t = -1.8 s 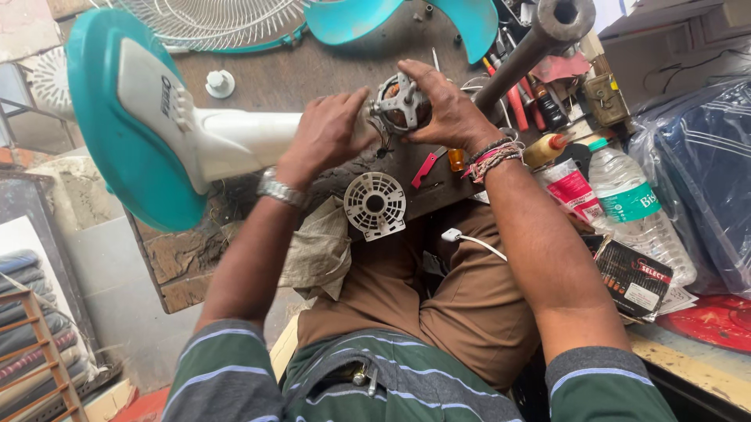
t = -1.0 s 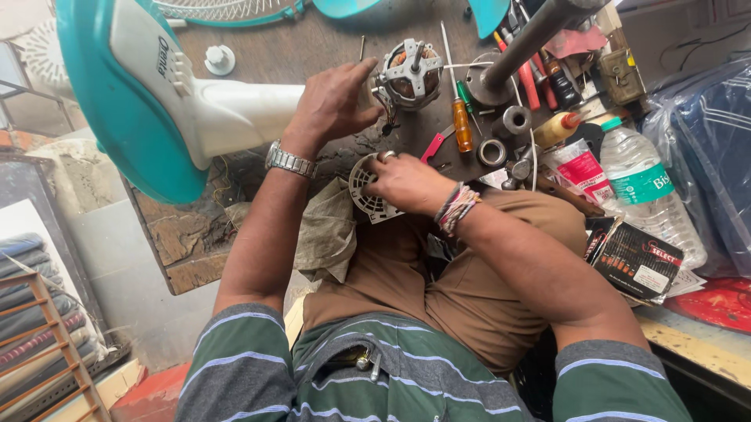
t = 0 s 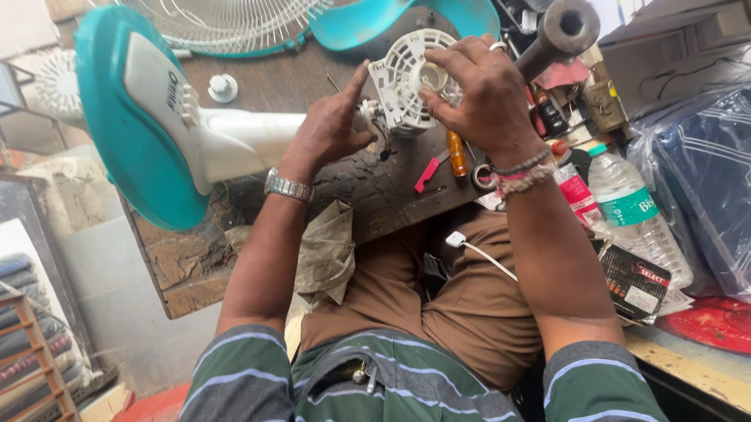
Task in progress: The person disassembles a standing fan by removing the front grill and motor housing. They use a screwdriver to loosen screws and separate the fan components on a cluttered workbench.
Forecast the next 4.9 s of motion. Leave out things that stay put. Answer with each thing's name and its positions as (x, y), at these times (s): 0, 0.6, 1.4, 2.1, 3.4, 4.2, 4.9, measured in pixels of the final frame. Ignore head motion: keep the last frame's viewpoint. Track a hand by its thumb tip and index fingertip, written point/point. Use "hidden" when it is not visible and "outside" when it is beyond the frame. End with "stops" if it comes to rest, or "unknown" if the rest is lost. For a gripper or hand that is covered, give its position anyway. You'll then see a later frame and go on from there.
white round slotted motor cover: (415, 80) (406, 94) stops
left hand: (371, 138)/(360, 59) (385, 146)/(366, 59) (383, 140)/(367, 60) (381, 139)/(369, 63) (385, 141)/(368, 71) stops
right hand: (420, 97)/(431, 59) (406, 112)/(420, 76) (450, 81)/(449, 65) (445, 84)/(445, 71) (440, 96)/(431, 87) (446, 99)/(430, 91) (453, 153)/(461, 139)

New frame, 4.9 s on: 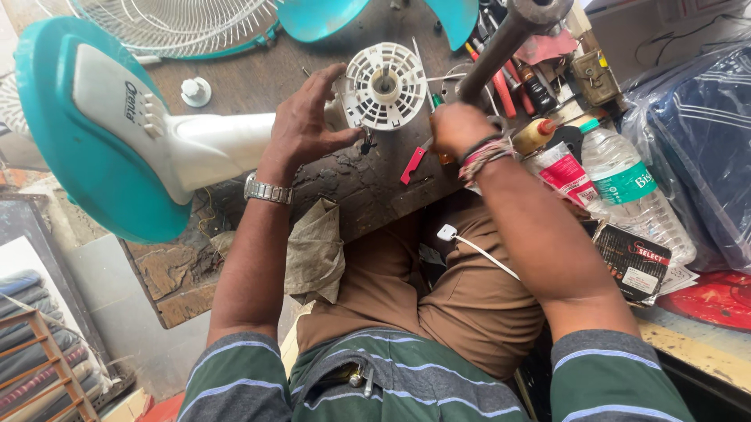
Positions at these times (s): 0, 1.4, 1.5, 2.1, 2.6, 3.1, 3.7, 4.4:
orange-handled screwdriver: (439, 135) (535, 30) (531, 9) (435, 20) (445, 12) (447, 10) (404, 17) (433, 13)
right hand: (440, 144)/(448, 128) (511, 33)/outside (548, 14)/outside (429, 13)/outside (433, 14)/outside (426, 13)/outside (394, 45)/outside (406, 28)/outside

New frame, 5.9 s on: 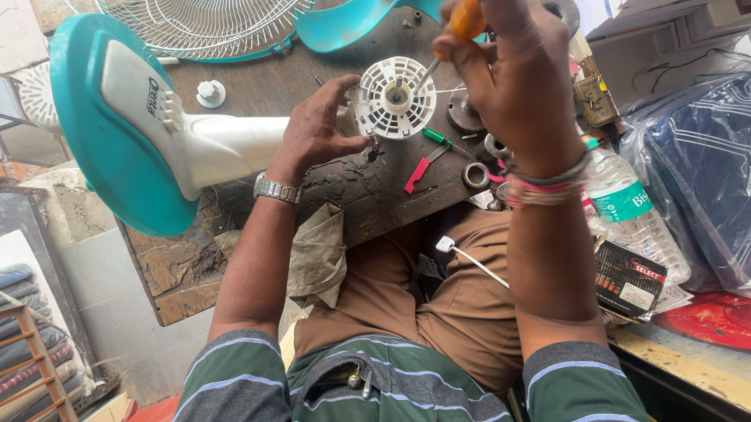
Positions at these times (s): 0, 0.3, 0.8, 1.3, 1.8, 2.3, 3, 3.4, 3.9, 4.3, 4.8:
orange-handled screwdriver: (458, 29) (459, 31) (466, 26) (455, 26) (438, 29) (448, 25) (461, 19) (423, 32) (424, 33) (397, 48) (434, 19)
right hand: (440, 40)/outside (441, 43)/outside (435, 34)/outside (437, 34)/outside (430, 39)/outside (423, 27)/outside (442, 20)/outside (407, 37)/outside (408, 36)/outside (399, 61)/(404, 7) (402, 33)/outside

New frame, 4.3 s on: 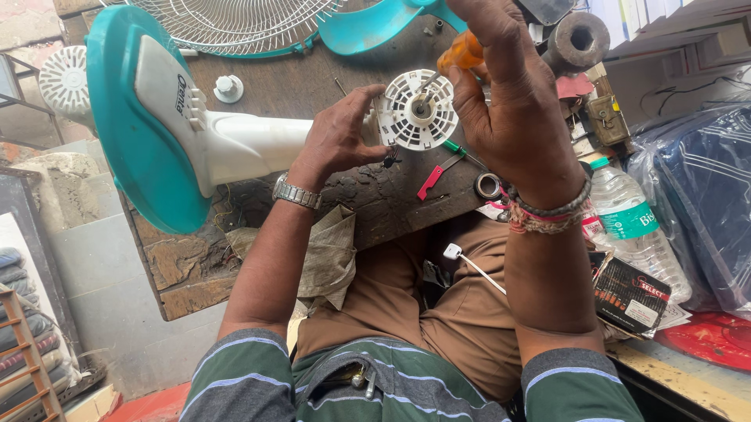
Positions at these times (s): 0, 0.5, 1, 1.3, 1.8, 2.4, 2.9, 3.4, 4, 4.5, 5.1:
orange-handled screwdriver: (455, 57) (489, 32) (486, 28) (475, 33) (479, 32) (478, 30) (471, 27) (456, 44) (464, 38) (465, 52) (466, 57)
right hand: (452, 70)/(472, 18) (453, 43)/outside (457, 44)/outside (448, 46)/outside (449, 38)/outside (461, 46)/outside (445, 45)/outside (435, 62)/outside (438, 51)/outside (435, 68)/outside (454, 69)/(480, 11)

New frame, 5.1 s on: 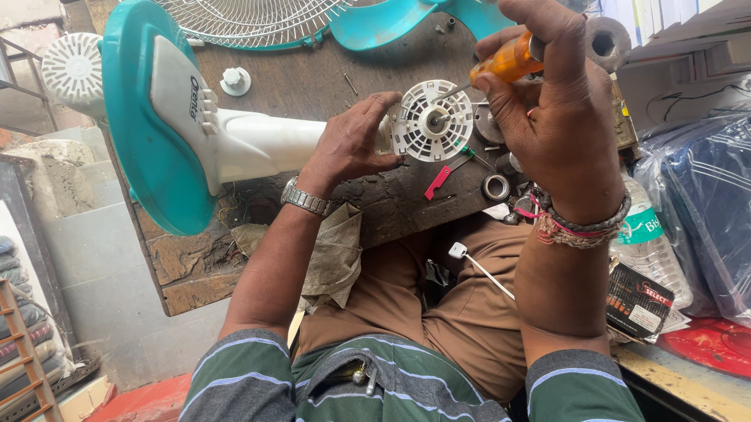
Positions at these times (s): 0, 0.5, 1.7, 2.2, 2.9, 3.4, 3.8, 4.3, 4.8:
orange-handled screwdriver: (495, 66) (494, 79) (479, 76) (487, 70) (484, 67) (498, 56) (497, 61) (495, 57) (488, 63)
right hand: (480, 76)/(516, 19) (498, 86)/(502, 43) (456, 87)/(485, 22) (459, 90)/(485, 25) (470, 79)/(502, 17) (471, 73)/(511, 8) (466, 68)/(506, 8) (465, 71)/(515, 3) (459, 63)/(506, 5)

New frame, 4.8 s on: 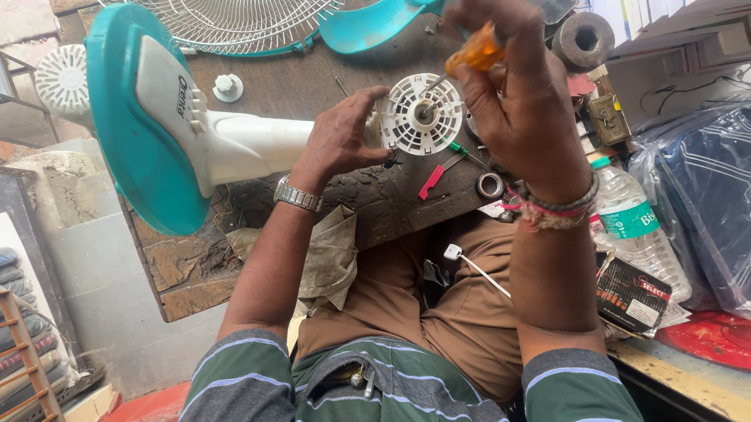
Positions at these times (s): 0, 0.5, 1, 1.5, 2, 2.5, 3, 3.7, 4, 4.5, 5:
orange-handled screwdriver: (468, 56) (474, 43) (476, 47) (466, 57) (474, 47) (452, 24) (471, 34) (471, 201) (434, 188) (410, 194) (408, 171)
right hand: (440, 57)/outside (442, 58)/outside (447, 62)/(480, 5) (458, 62)/(466, 23) (458, 57)/(477, 4) (444, 34)/outside (453, 43)/outside (460, 227)/(432, 214) (398, 230)/(391, 227) (422, 201)/(416, 188) (546, 181)/(572, 158)

